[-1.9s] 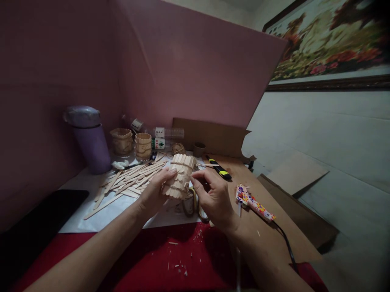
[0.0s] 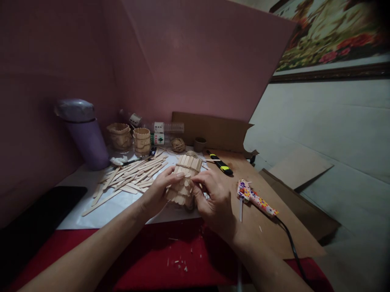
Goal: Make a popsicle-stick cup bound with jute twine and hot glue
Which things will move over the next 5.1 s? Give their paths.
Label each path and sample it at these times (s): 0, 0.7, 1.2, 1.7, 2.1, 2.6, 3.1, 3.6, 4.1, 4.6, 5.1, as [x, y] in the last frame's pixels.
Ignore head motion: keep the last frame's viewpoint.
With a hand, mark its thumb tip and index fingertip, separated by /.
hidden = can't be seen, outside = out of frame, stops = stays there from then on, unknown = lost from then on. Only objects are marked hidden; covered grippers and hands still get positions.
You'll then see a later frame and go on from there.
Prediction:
popsicle-stick cup bound with twine: [185, 179] [185, 179] [179, 171] [171, 163] [166, 160] [172, 164] [172, 165] [171, 163] [174, 166] [179, 174] [182, 177]
small wooden stick piece: hidden hidden hidden hidden hidden hidden hidden hidden hidden [197, 171] [192, 178]
left hand: [187, 174]/[187, 171] [187, 180]/[188, 169] [178, 170]/[181, 164] [168, 160]/[175, 157] [163, 157]/[170, 152] [164, 161]/[177, 156] [165, 161]/[179, 154] [161, 160]/[177, 153] [167, 164]/[178, 156] [177, 170]/[183, 164] [182, 174]/[186, 168]
right hand: [194, 182]/[190, 185] [196, 185]/[189, 182] [213, 168]/[212, 172] [223, 192]/[219, 196] [217, 219]/[218, 220] [195, 180]/[190, 182] [189, 177]/[187, 178] [186, 176]/[185, 176] unknown

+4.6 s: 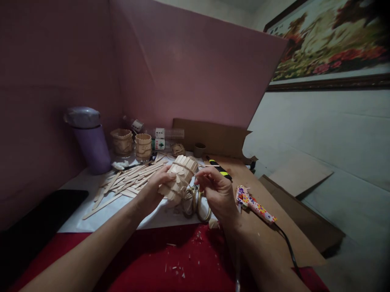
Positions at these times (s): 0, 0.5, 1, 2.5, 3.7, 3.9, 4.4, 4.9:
popsicle-stick cup bound with twine: [179, 178] [181, 181] [183, 183] [183, 185] stops
small wooden stick piece: [196, 176] [191, 183] stops
left hand: [177, 175]/[182, 169] [181, 179]/[185, 173] [182, 180]/[186, 173] [185, 178]/[187, 175] [183, 177]/[185, 175] [184, 179]/[185, 175] [187, 181]/[186, 177] [184, 177]/[185, 175]
right hand: [198, 177]/[196, 178] [195, 183]/[191, 183] [197, 184]/[191, 188] [199, 187]/[190, 189] [196, 187]/[189, 189] stops

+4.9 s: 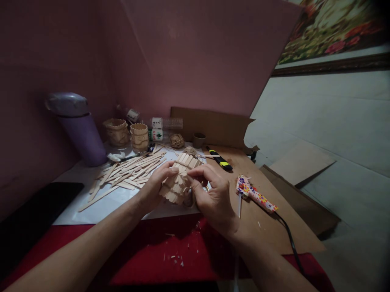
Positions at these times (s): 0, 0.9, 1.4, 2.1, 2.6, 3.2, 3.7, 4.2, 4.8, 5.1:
small wooden stick piece: [186, 174] [186, 175] [189, 174] [187, 175] [187, 176] [187, 175] [187, 173] [187, 174] [190, 170] [193, 168]
right hand: [192, 176]/[187, 178] [193, 177]/[187, 179] [193, 174]/[191, 177] [193, 175]/[189, 178] [193, 176]/[190, 179] [192, 175]/[189, 178] [193, 175]/[189, 178] [192, 176]/[188, 178] [195, 172]/[193, 174] [197, 171]/[195, 173]

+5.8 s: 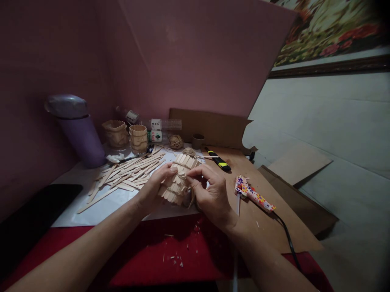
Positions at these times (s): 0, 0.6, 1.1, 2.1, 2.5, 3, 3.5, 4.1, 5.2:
popsicle-stick cup bound with twine: [179, 178] [179, 179] [179, 179] [180, 180] [180, 180] [179, 179] [170, 170] [176, 175] [173, 174]
small wooden stick piece: [185, 175] [188, 173] [186, 175] [185, 177] [185, 177] [190, 170] [191, 167] hidden hidden
left hand: [180, 169]/[181, 169] [180, 168]/[182, 168] [181, 169]/[180, 169] [182, 170]/[182, 169] [183, 170]/[182, 169] [181, 168]/[181, 169] [169, 162]/[176, 164] [179, 167]/[177, 164] [173, 164]/[181, 168]
right hand: [189, 177]/[186, 180] [192, 175]/[190, 177] [190, 176]/[187, 178] [189, 177]/[186, 180] [189, 177]/[186, 180] [194, 172]/[192, 174] [195, 170]/[190, 170] [186, 174]/[184, 178] [229, 155]/[225, 162]

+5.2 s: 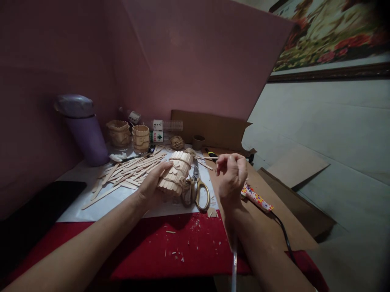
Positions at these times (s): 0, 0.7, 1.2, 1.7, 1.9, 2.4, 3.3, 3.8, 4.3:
popsicle-stick cup bound with twine: [175, 173] [171, 165] [172, 166] [174, 171] [164, 165] [168, 173] stops
purple thermos body: [88, 141] [88, 141] [88, 141] [88, 141] [88, 141] [88, 141] [88, 141] [88, 141] [86, 123]
purple thermos lid: [75, 105] [75, 105] [75, 105] [75, 105] [75, 105] [75, 105] [138, 133] [137, 162] [137, 162]
left hand: [175, 163]/[182, 167] [169, 160]/[174, 160] [172, 162]/[178, 160] [175, 163]/[180, 164] [173, 160]/[168, 157] [153, 146]/[145, 141] [141, 145]/[141, 127] [120, 131]/[88, 109] [108, 124]/[77, 110]
right hand: [229, 155]/[225, 162] [180, 177]/[187, 172] [192, 168]/[193, 174] [190, 171]/[188, 175] [191, 172]/[188, 168] [188, 175]/[185, 176] [186, 178]/[183, 181] [185, 179]/[181, 182] [184, 181]/[181, 185]

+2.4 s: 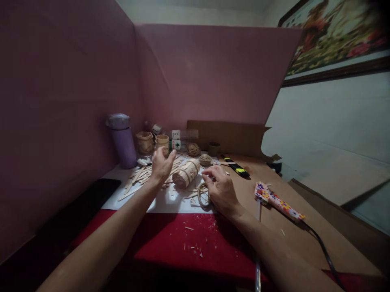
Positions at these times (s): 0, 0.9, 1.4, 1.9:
purple thermos body: [124, 148] [124, 148] [124, 148] [124, 131]
purple thermos lid: [118, 122] [160, 139] [159, 162] [159, 162]
left hand: [172, 149]/[165, 146] [162, 149]/[162, 134] [146, 137]/[126, 122] [138, 133]/[118, 123]
right hand: [204, 174]/[200, 176] [201, 177]/[199, 180] [200, 179]/[197, 182] [199, 181]/[197, 184]

